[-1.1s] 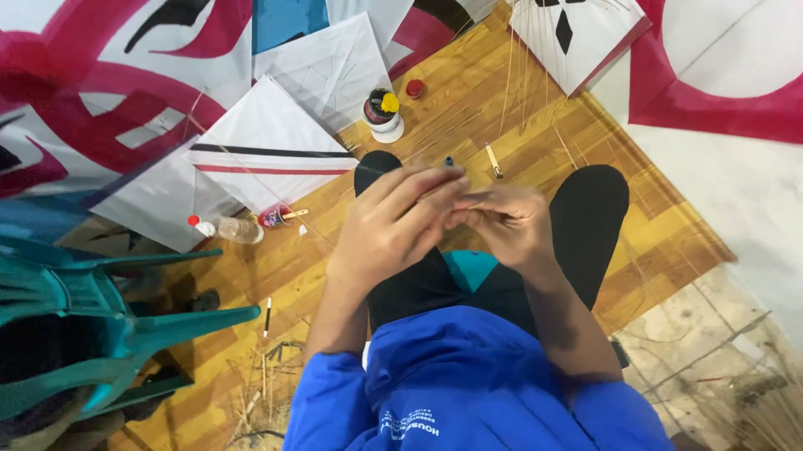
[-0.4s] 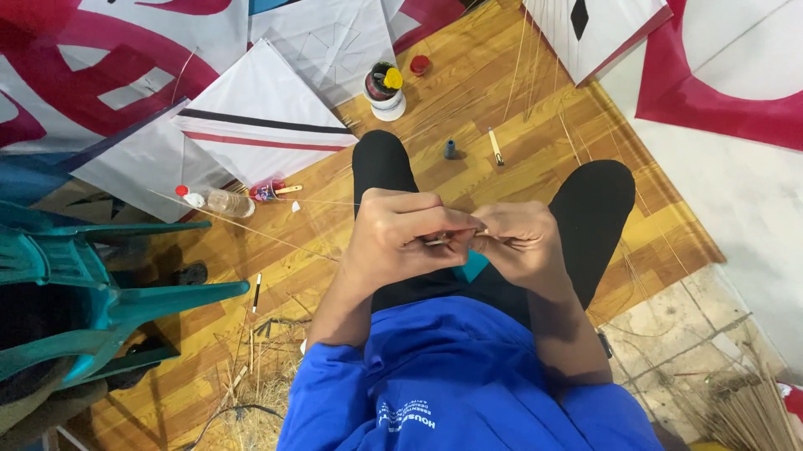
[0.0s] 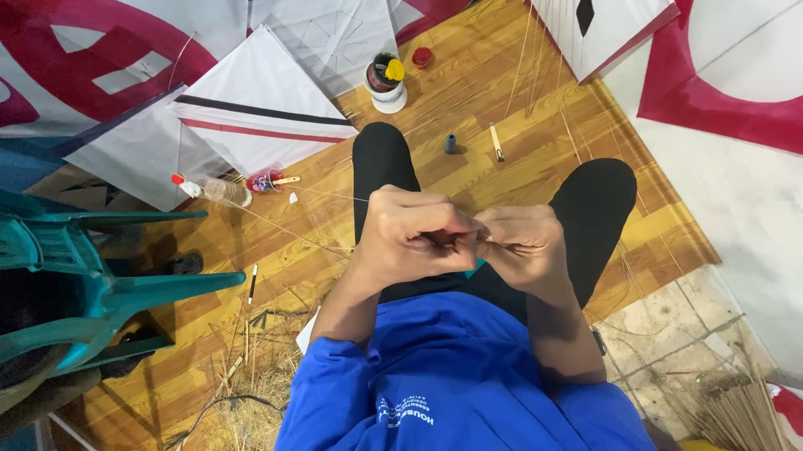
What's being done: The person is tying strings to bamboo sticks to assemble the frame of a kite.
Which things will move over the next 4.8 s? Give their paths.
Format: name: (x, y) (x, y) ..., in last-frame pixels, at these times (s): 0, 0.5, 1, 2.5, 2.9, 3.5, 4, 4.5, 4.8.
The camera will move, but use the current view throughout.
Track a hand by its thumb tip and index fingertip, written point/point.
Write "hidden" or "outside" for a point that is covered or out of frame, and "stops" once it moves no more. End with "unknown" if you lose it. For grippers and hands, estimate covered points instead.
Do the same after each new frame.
bamboo kite frame with string: (329, 247) (330, 249) (322, 236) (272, 203) (255, 190) (256, 205) (260, 189) (253, 186) (252, 185)
left hand: (471, 226)/(462, 247) (466, 219)/(461, 238) (478, 208)/(482, 187) (475, 189)/(486, 182) (465, 198)/(479, 198) (457, 197)/(463, 202) (474, 207)/(479, 212) (468, 193)/(477, 194) (466, 198)/(476, 200)
right hand: (454, 239)/(456, 247) (456, 240)/(456, 247) (466, 227)/(464, 233) (498, 194)/(484, 195) (512, 216)/(508, 210) (502, 225)/(489, 222) (522, 187)/(508, 188) (531, 200)/(511, 192) (513, 199)/(498, 195)

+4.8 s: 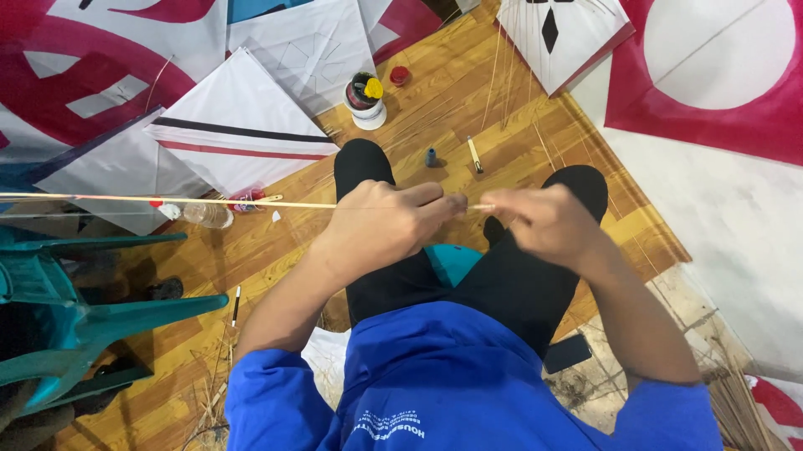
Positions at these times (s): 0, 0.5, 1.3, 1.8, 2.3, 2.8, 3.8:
bamboo kite frame with string: (232, 202) (231, 207) (222, 225) (226, 214) (236, 202) (236, 205) (162, 111)
left hand: (443, 206)/(453, 207) (443, 222)/(459, 218) (432, 218)/(446, 212) (439, 229)/(451, 222) (448, 232)/(457, 229) (443, 167)/(447, 166) (414, 149)/(413, 152)
right hand: (489, 205)/(475, 203) (491, 203)/(476, 202) (481, 231)/(469, 230) (478, 233)/(473, 236) (488, 223)/(473, 224) (481, 207)/(470, 193) (442, 175)/(448, 145)

